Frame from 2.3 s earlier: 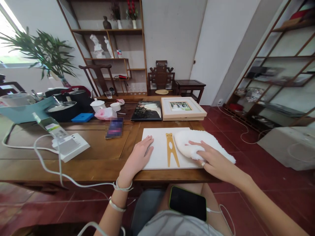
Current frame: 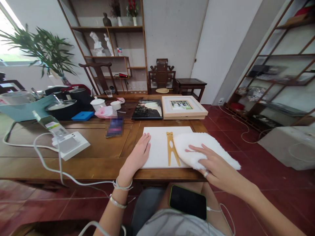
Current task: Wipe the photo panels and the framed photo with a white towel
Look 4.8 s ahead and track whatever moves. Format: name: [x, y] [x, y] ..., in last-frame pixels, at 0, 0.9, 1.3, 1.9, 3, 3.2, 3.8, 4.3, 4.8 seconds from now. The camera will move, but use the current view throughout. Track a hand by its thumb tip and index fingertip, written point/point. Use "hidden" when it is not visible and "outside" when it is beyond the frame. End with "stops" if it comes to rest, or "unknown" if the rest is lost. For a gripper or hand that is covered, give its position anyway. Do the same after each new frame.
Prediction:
white towel: [202, 149] [207, 158] [191, 130] [204, 147] [194, 132] [192, 138] [188, 139] [188, 156] [180, 132]
right hand: [201, 168]/[200, 173] [209, 180]/[202, 183] [187, 138]/[184, 140] [207, 161]/[201, 163] [186, 139]/[185, 144] [181, 147]/[178, 149] [175, 144]/[171, 145] [182, 176]/[175, 178] [170, 142]/[164, 142]

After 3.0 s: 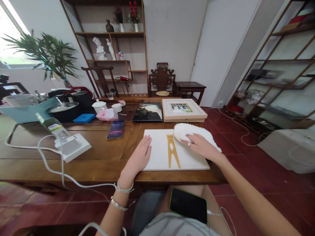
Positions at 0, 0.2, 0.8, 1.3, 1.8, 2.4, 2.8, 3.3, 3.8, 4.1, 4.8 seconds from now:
white towel: [194, 135] [192, 141] [189, 142] [188, 159] [180, 135] [179, 142] [172, 152] [176, 134] [174, 130] [192, 131] [194, 135]
left hand: [151, 147]/[153, 140] [152, 147]/[153, 139] [151, 147]/[153, 139] [152, 147]/[153, 139] [152, 146]/[154, 139] [152, 146]/[153, 139] [151, 142]/[152, 131] [156, 148]/[159, 142] [154, 147]/[156, 141] stops
right hand: [187, 142]/[185, 146] [182, 150]/[178, 152] [176, 147]/[171, 148] [183, 178]/[175, 181] [171, 145]/[165, 144] [172, 155]/[166, 153] [166, 172]/[159, 174] [165, 139]/[163, 142] [162, 133]/[164, 136] [188, 139]/[185, 142] [188, 145]/[184, 147]

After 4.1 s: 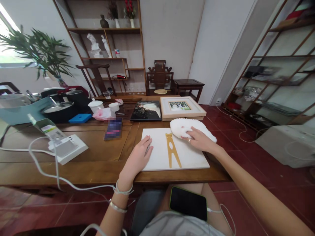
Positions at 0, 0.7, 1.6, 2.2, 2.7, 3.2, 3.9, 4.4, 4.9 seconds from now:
white towel: [191, 130] [193, 134] [198, 140] [211, 158] [191, 132] [195, 142] [215, 145] [186, 144] [224, 125]
white photo panel with wedding couple portrait: [173, 148] [173, 148] [173, 148] [173, 148] [173, 148] [172, 148] [173, 147] [167, 145] [184, 109]
left hand: [153, 147]/[153, 140] [153, 147]/[153, 140] [153, 147]/[154, 140] [153, 147]/[154, 140] [151, 146]/[152, 140] [146, 143]/[143, 142] [144, 140]/[143, 136] unknown
right hand: [187, 138]/[184, 140] [187, 143]/[184, 146] [195, 150]/[190, 151] [212, 176]/[201, 176] [180, 135]/[179, 141] [193, 158]/[187, 160] [203, 150]/[199, 150] [181, 159]/[182, 169] [192, 132]/[197, 132]

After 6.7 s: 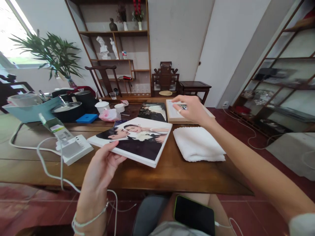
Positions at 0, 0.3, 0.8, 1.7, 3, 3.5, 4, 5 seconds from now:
white towel: [198, 144] [198, 144] [198, 144] [198, 144] [198, 144] [198, 144] [198, 144] [217, 130]
white photo panel with wedding couple portrait: [135, 138] [131, 140] [131, 138] [141, 131] [153, 113] [155, 114] stops
black photo panel with bride in white gown: [153, 111] [153, 111] [148, 113] [147, 95] hidden [184, 140] [163, 140] [154, 151]
left hand: [119, 143]/[123, 135] [117, 143]/[120, 138] [120, 141]/[123, 136] [137, 140]/[137, 134] [150, 115]/[152, 117] [187, 158]/[178, 137] [150, 158]/[149, 156] [115, 150]/[120, 137]
right hand: [175, 106]/[172, 105] [156, 120]/[154, 113] [153, 124]/[146, 117] [161, 94]/[158, 89] unknown

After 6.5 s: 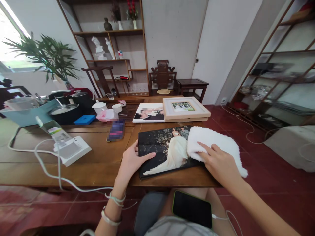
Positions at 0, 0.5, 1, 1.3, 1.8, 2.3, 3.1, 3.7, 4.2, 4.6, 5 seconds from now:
white towel: [215, 147] [214, 147] [205, 137] [205, 137] [204, 136] [194, 136] [194, 130] [201, 137] [199, 144] [200, 139] [198, 137]
black photo panel with bride in white gown: [170, 150] [172, 146] [176, 147] stops
left hand: [155, 153]/[145, 142] [156, 151]/[148, 139] [155, 151]/[154, 139] [155, 151]/[153, 140] [150, 147]/[153, 139] stops
right hand: [209, 155]/[199, 154] [209, 158]/[198, 155] [208, 148]/[197, 146] [207, 152]/[194, 148] [207, 148]/[197, 144] [194, 153]/[183, 150] [191, 142]/[187, 141] [202, 149]/[196, 149] [203, 160]/[196, 160] [198, 153]/[191, 152] [197, 150]/[191, 148]

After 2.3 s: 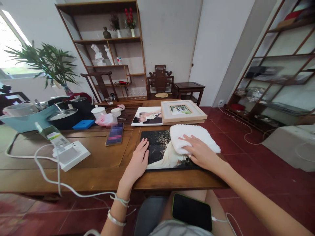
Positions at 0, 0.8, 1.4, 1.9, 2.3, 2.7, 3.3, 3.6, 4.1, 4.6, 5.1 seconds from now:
white towel: [192, 138] [193, 132] [200, 138] [198, 145] [198, 141] [197, 139] [198, 149] [193, 133] [195, 155] [190, 132] [185, 144]
right hand: [192, 154]/[181, 152] [189, 144]/[185, 143] [200, 150]/[194, 151] [201, 162]/[194, 161] [195, 155]/[189, 154] [194, 152]/[189, 150] [197, 163]/[189, 162] [189, 142]/[185, 142] [197, 173]/[187, 173] [185, 141]/[180, 139] [182, 160]/[175, 158]

